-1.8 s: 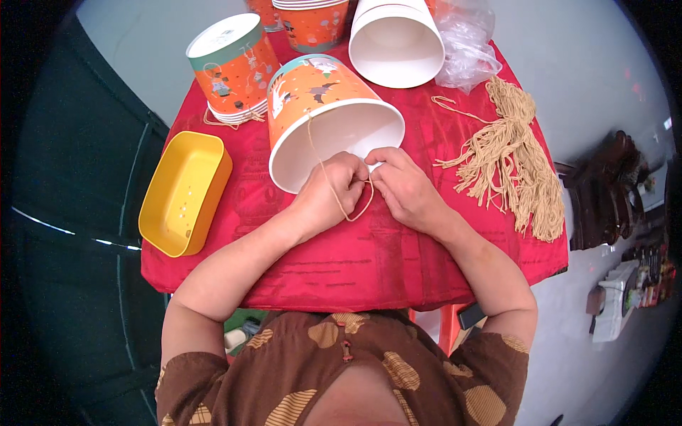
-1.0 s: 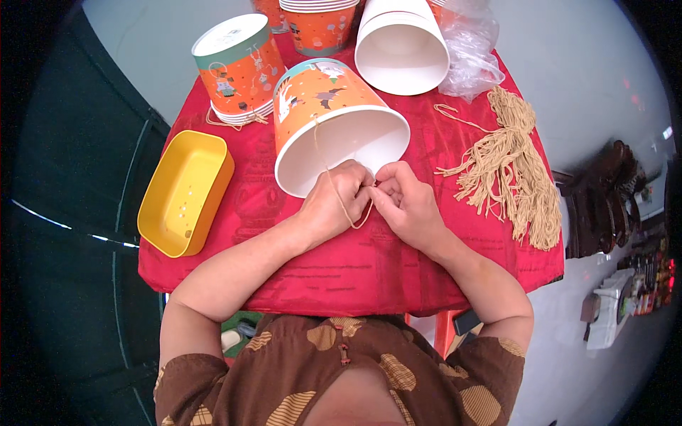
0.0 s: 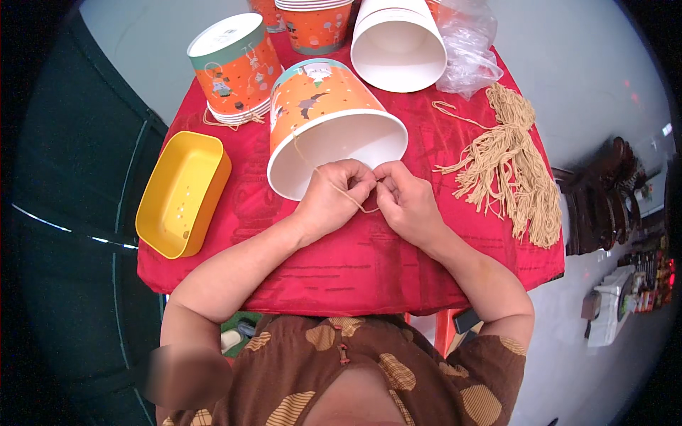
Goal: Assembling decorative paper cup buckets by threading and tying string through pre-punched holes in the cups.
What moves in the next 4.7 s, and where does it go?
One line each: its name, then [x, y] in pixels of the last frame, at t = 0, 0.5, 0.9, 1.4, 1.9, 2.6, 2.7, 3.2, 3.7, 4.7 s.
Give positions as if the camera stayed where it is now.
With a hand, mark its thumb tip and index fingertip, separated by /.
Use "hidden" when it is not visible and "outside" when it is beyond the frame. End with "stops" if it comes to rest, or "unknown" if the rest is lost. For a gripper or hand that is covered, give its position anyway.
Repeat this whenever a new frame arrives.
length of tan string: [350, 197] [343, 185] [344, 184] [333, 182] [338, 187] [336, 180] [336, 179] [336, 181] [341, 187] [337, 167]
left hand: [367, 182]/[368, 186] [368, 170]/[367, 177] [366, 167]/[372, 176] [357, 180]/[355, 173] [361, 183]/[357, 182] [360, 182]/[356, 182] [360, 181]/[357, 181] [358, 182]/[356, 180] [358, 186]/[356, 184] [353, 195]/[351, 194]

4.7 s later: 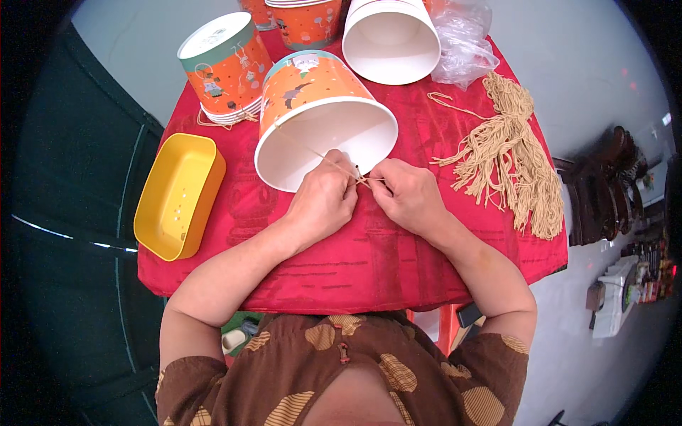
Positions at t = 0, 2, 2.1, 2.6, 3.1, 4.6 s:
orange Halloween paper bucket: [323, 119] [365, 90] [377, 80] [350, 86] [328, 77] [337, 101]
length of tan string: [331, 163] [366, 142] [370, 136] [347, 156] [349, 151] [325, 172]
left hand: [348, 191]/[347, 190] [367, 220]/[362, 215] [353, 200]/[341, 207] [324, 137]/[331, 141] [305, 135]/[321, 145] [327, 155]/[341, 167]
right hand: [375, 180]/[380, 177] [403, 143]/[405, 163] [412, 139]/[414, 160] [403, 147]/[406, 166] [400, 151]/[392, 148] [388, 165]/[390, 169]

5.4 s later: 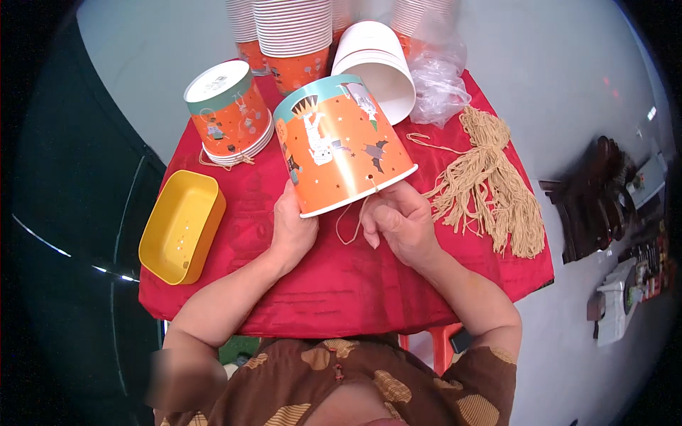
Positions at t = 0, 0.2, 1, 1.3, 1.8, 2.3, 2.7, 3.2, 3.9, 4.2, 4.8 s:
orange Halloween paper bucket: [342, 144] [344, 145] [338, 144] [328, 141] [312, 124] [298, 119] [311, 127] [311, 135] [326, 148] [336, 145] [315, 153]
length of tan string: [341, 236] [341, 239] [337, 238] [356, 228] [345, 213] [306, 197] [312, 204] [313, 208] [324, 200] [340, 192] [297, 192]
left hand: [312, 196]/[312, 182] [315, 195]/[317, 176] [317, 192]/[314, 178] [307, 179]/[290, 162] [292, 169]/[284, 152] [289, 170]/[300, 168] [299, 178]/[310, 176] [306, 184]/[316, 182] [313, 189]/[326, 194] [338, 200]/[331, 222] [344, 231]/[341, 224]
right hand: [380, 211]/[365, 184] [383, 200]/[365, 179] [380, 190]/[376, 206] [383, 194]/[384, 211] [363, 196]/[364, 203] [385, 162]/[391, 152] [366, 170]/[356, 175] [367, 176]/[361, 186] [364, 185]/[366, 199] [371, 183]/[371, 196] [357, 197]/[357, 209]

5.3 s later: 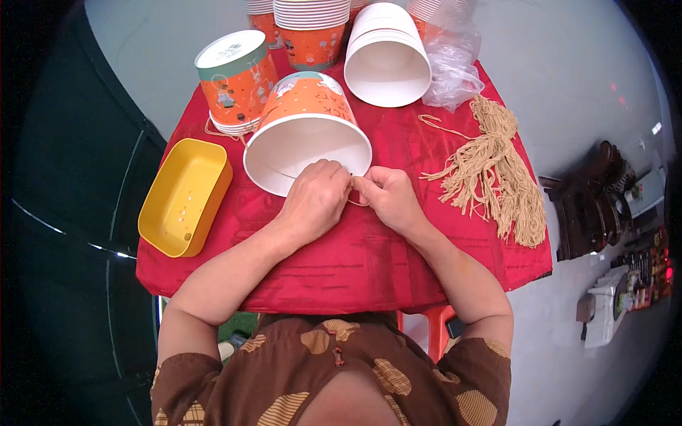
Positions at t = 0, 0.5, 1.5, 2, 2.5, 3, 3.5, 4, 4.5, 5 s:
orange Halloween paper bucket: [308, 132] [310, 132] [347, 109] [369, 91] [341, 112] [320, 105] [338, 124] [343, 126] [324, 107] [184, 39]
length of tan string: [291, 178] [293, 176] [304, 182] [340, 167] [340, 219] [355, 189] [381, 157] [329, 203] [350, 188] [223, 135]
left hand: [344, 189]/[342, 184] [341, 189]/[338, 187] [356, 208]/[344, 200] [353, 221]/[361, 195] [240, 101]/[293, 109] [275, 108]/[302, 103] [309, 135]/[310, 122] [319, 142]/[312, 127] [293, 127]/[284, 105] [147, 64]/[137, 50]
right hand: [357, 180]/[360, 193] [360, 188]/[358, 192] [391, 154]/[396, 170] [408, 144]/[414, 160] [400, 146]/[406, 152] [405, 146]/[403, 145] [331, 208]/[334, 195] [337, 203]/[344, 206] [398, 166]/[389, 161] [395, 153]/[389, 160]

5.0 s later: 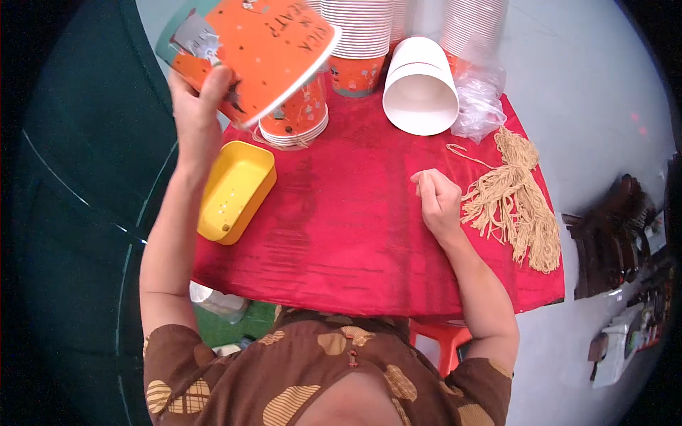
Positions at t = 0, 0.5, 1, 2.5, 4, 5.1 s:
orange Halloween paper bucket: [252, 51] [239, 52] [282, 64] [289, 88] [288, 95] [282, 93]
length of tan string: [277, 138] hidden hidden [293, 141] [288, 125] [288, 125]
left hand: [221, 65]/[206, 52] [245, 56]/[197, 53] [289, 70]/[234, 55] [300, 93]/[248, 69] [323, 58]/[304, 45] [295, 81]/[298, 47]
right hand: [423, 175]/[417, 180] [411, 181]/[408, 187] [407, 182]/[404, 189] [404, 189]/[405, 194] stops

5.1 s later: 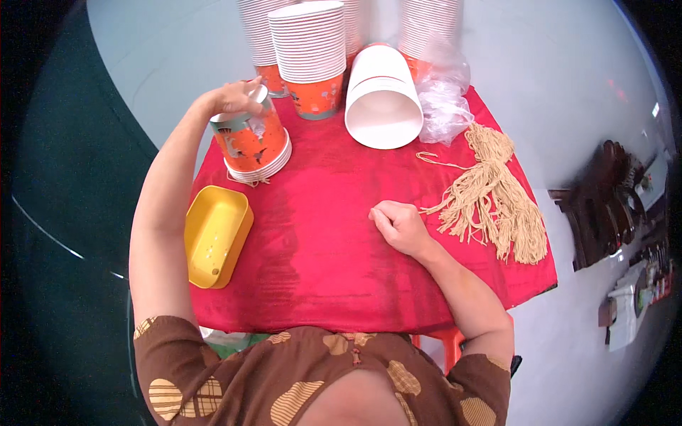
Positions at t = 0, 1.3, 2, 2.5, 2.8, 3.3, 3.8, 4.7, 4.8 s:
orange Halloween paper bucket: [384, 117] [384, 117] [383, 118] [385, 117] [386, 118] [388, 121] [391, 140] [375, 179] [372, 173]
left hand: [259, 115]/[258, 78] [346, 125]/[339, 124] [349, 136]/[345, 124] [351, 133]/[351, 125] [352, 135]/[353, 130] [350, 140]/[356, 137] [324, 128]/[337, 132] [389, 201]/[390, 129] [385, 185]/[377, 116]
right hand: [374, 212]/[377, 217] [399, 194]/[399, 189] [414, 129]/[423, 129] [419, 130]/[425, 129] [419, 132]/[426, 131] [422, 135]/[427, 133] [436, 151]/[434, 145] [420, 144]/[416, 131] [433, 143]/[431, 131]

